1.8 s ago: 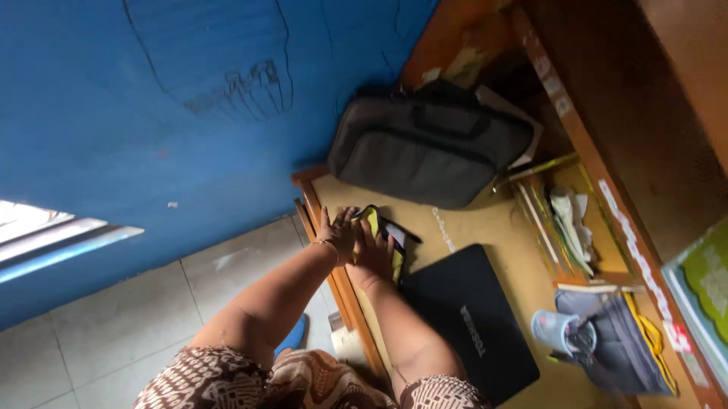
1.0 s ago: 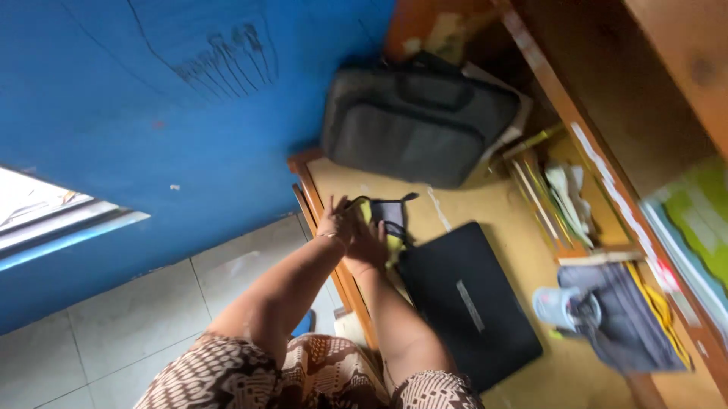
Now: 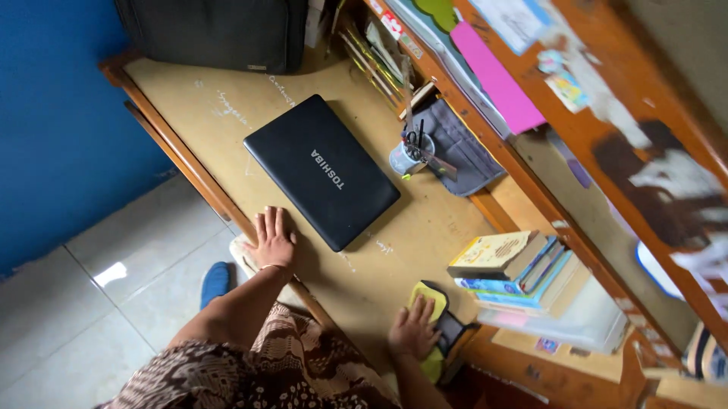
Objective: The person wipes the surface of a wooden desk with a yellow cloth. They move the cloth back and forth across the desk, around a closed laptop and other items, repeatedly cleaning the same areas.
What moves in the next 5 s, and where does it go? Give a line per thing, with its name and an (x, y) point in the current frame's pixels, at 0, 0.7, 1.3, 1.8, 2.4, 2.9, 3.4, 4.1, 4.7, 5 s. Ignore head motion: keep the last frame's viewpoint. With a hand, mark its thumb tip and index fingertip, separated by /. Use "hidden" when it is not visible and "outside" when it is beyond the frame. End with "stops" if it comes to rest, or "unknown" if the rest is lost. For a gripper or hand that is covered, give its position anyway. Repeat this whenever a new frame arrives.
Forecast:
yellow and grey cleaning cloth: (436, 329) (465, 224) (365, 282) (397, 262) (446, 218) (392, 346) (433, 285) (410, 242) (332, 278) (252, 179)
left hand: (291, 232)/(278, 208) (298, 235)/(285, 210) (295, 233)/(283, 207) (295, 235)/(281, 209) (294, 232)/(281, 206) (295, 231)/(280, 208) (297, 232)/(280, 207) (296, 232)/(283, 206) (288, 235)/(281, 213) (236, 191)/(223, 164)
right hand: (400, 308)/(419, 292) (447, 211)/(461, 204) (326, 300)/(335, 276) (368, 265)/(367, 247) (420, 211)/(432, 199) (360, 351)/(361, 329) (399, 278)/(413, 259) (375, 236)/(386, 221) (294, 298)/(296, 272) (226, 207)/(224, 190)

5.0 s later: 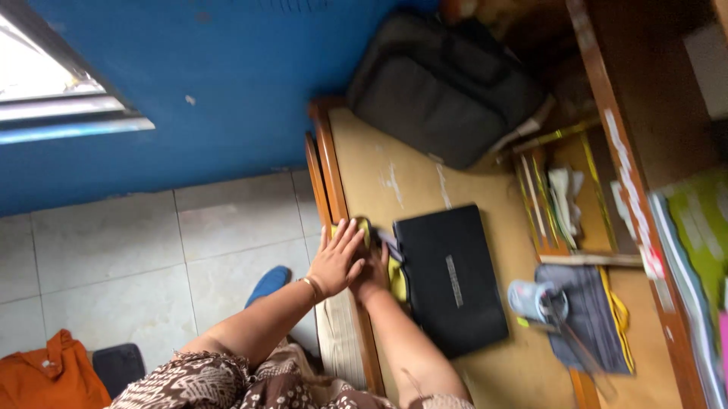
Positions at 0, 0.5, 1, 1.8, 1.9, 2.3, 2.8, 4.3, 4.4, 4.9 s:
yellow and grey cleaning cloth: (381, 256) (381, 164) (380, 176) (415, 279) (419, 292) (438, 347) (452, 238) (444, 399) outside (485, 368)
left hand: (364, 263)/(365, 232) (371, 173)/(369, 151) (368, 184)/(369, 160) (374, 284)/(363, 257) (375, 283)/(363, 256) (373, 274)/(362, 251) (369, 261)/(370, 237) (372, 258)/(369, 237) (372, 258)/(369, 237) (367, 256)/(365, 232)
right hand: (346, 268)/(348, 248) (359, 174)/(359, 159) (356, 183)/(356, 172) unknown

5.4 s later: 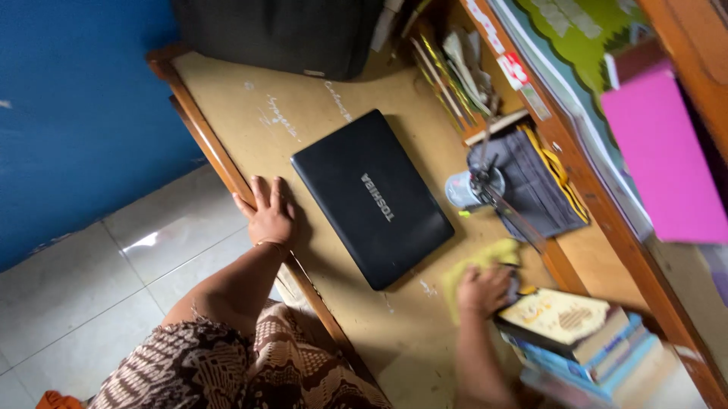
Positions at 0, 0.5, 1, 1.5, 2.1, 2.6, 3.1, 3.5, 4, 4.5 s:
yellow and grey cleaning cloth: (483, 273) (446, 408) (438, 342) (302, 223) (285, 203) (302, 226) (447, 399) (336, 307) (225, 128) (185, 76)
left hand: (290, 205)/(276, 179) (289, 210)/(278, 188) (284, 219)/(279, 188) (274, 213)/(256, 187) (273, 211)/(263, 186) (273, 211)/(263, 187) (272, 211)/(250, 182) (274, 221)/(257, 191) (207, 224)/(196, 204) (198, 189)/(192, 172)
right hand: (475, 267)/(495, 262) (421, 407)/(447, 398) (427, 344)/(444, 335) (293, 242)/(292, 224) (280, 219)/(284, 212) (292, 247)/(293, 225) (434, 391)/(457, 380) (319, 337)/(324, 298) (213, 170)/(207, 121) (179, 112)/(167, 57)

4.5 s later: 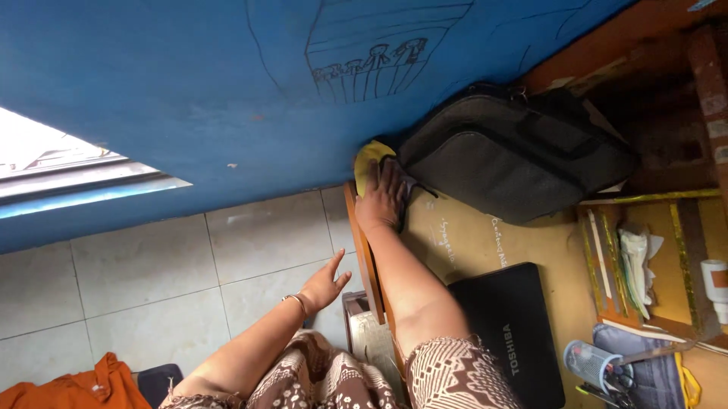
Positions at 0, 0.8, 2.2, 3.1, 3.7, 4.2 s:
yellow and grey cleaning cloth: (381, 176) (414, 361) (418, 371) (392, 204) outside outside
left hand: (350, 274)/(344, 249) (396, 367)/(399, 329) (390, 393)/(399, 356) (342, 318)/(338, 291) (409, 375)/(396, 337) (428, 381)/(406, 353)
right hand: (359, 199)/(377, 161) (394, 385)/(409, 358) (391, 393)/(411, 362) (365, 231)/(387, 192) outside outside

